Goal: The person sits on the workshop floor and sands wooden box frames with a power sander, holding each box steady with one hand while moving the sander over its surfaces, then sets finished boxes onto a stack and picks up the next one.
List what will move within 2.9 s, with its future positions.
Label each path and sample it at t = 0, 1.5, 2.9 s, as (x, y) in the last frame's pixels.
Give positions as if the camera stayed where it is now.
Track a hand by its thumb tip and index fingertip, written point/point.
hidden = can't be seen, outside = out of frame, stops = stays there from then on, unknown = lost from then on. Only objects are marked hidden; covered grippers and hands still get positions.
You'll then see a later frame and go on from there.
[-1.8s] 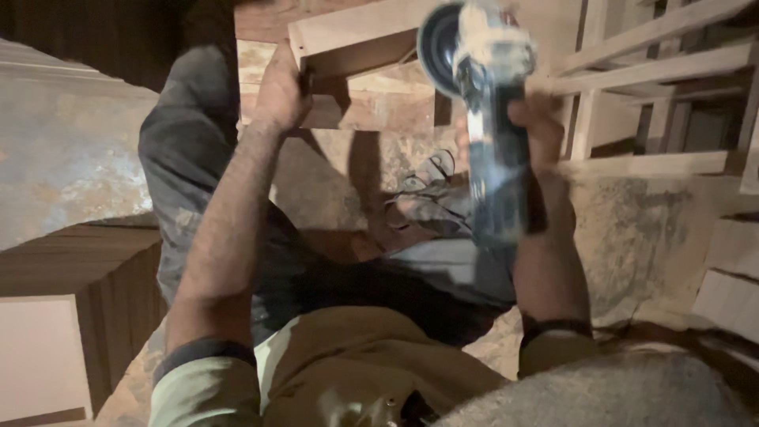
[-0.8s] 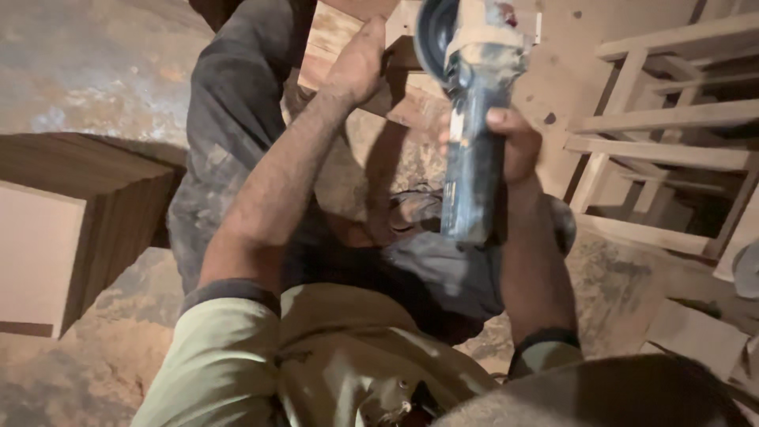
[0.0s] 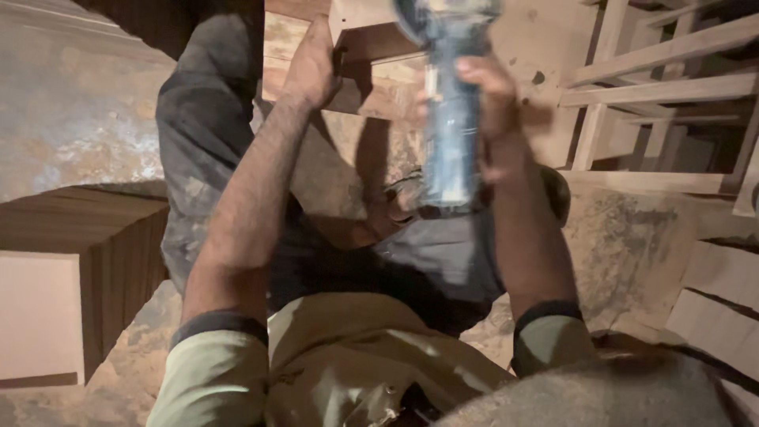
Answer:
blue power sander: (452, 85) (523, 84) (397, 42)
shallow wooden box frame: (385, 24) (381, 38) (373, 51)
left hand: (337, 61)/(334, 29) (338, 46)/(312, 19) (348, 52)/(326, 20)
right hand: (463, 68)/(435, 55) (562, 86)/(544, 72) (402, 28)/(381, 16)

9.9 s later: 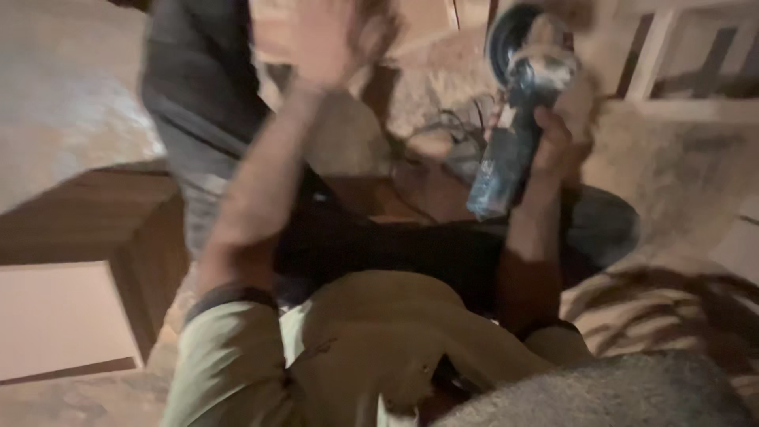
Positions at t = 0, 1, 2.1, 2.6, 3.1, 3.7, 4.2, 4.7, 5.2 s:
blue power sander: (519, 109) (605, 50) (607, 59) (514, 73) (490, 78) (639, 24) (585, 59) (517, 20) outside
shallow wooden box frame: (409, 14) outside outside outside outside outside (386, 5) outside outside
left hand: (357, 32)/(360, 5) outside outside outside outside outside (375, 66)/(362, 84) (340, 16)/outside (334, 2)/outside
right hand: (536, 115)/(516, 104) (660, 35)/(623, 14) (638, 20)/(595, 30) (529, 59)/(476, 44) (502, 65)/(456, 45) outside/(614, 6) (617, 37)/(574, 21) (543, 1)/outside outside

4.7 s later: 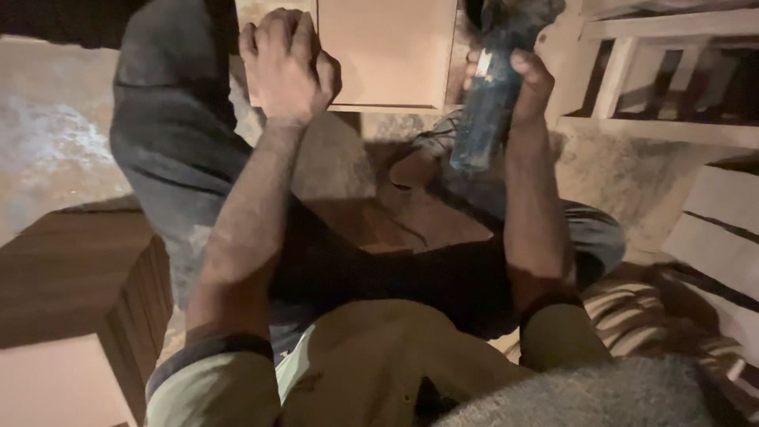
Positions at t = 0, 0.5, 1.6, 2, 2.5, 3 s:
blue power sander: (496, 71) (442, 39) (434, 48) (481, 57) (488, 44) (411, 41)
shallow wooden box frame: (382, 47) (370, 41) (367, 43) (377, 42) (371, 36) (361, 36)
left hand: (322, 63)/(308, 17) (317, 52)/(304, 7) (317, 50)/(302, 6) (316, 53)/(302, 9) (310, 55)/(292, 12) (309, 52)/(295, 19)
right hand: (520, 57)/(482, 48) (460, 27)/(436, 25) (443, 16)/(416, 20) (500, 32)/(469, 35) (512, 10)/(481, 13) (421, 25)/(395, 14)

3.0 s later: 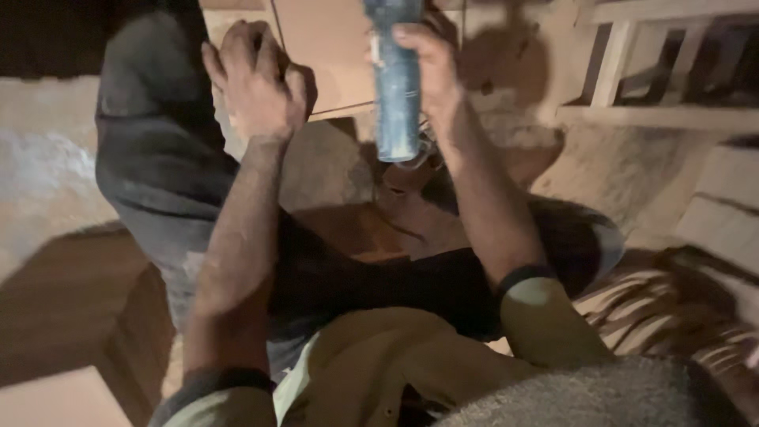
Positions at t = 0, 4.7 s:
blue power sander: (395, 50) (410, 167)
right hand: (403, 34)/(377, 23) (419, 198)/(396, 173)

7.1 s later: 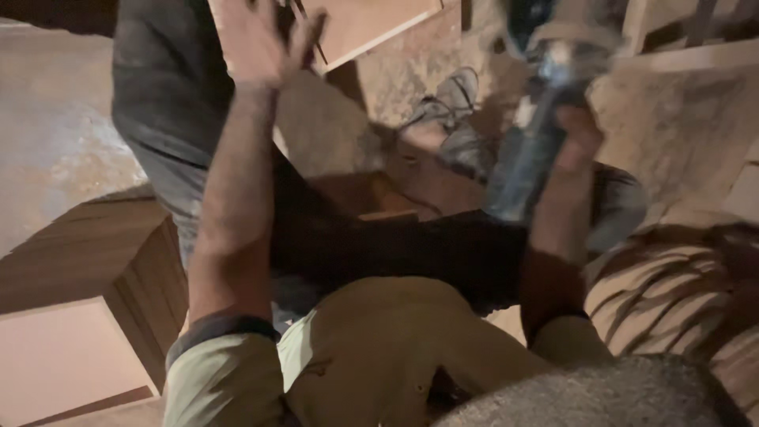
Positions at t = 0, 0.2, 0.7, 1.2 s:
blue power sander: (546, 101) (670, 83) outside (627, 18)
shallow wooden box frame: (362, 14) outside outside outside
left hand: (323, 36)/outside (332, 65)/(329, 42) outside outside
right hand: (562, 115)/(540, 70) (734, 87)/(724, 18) outside outside

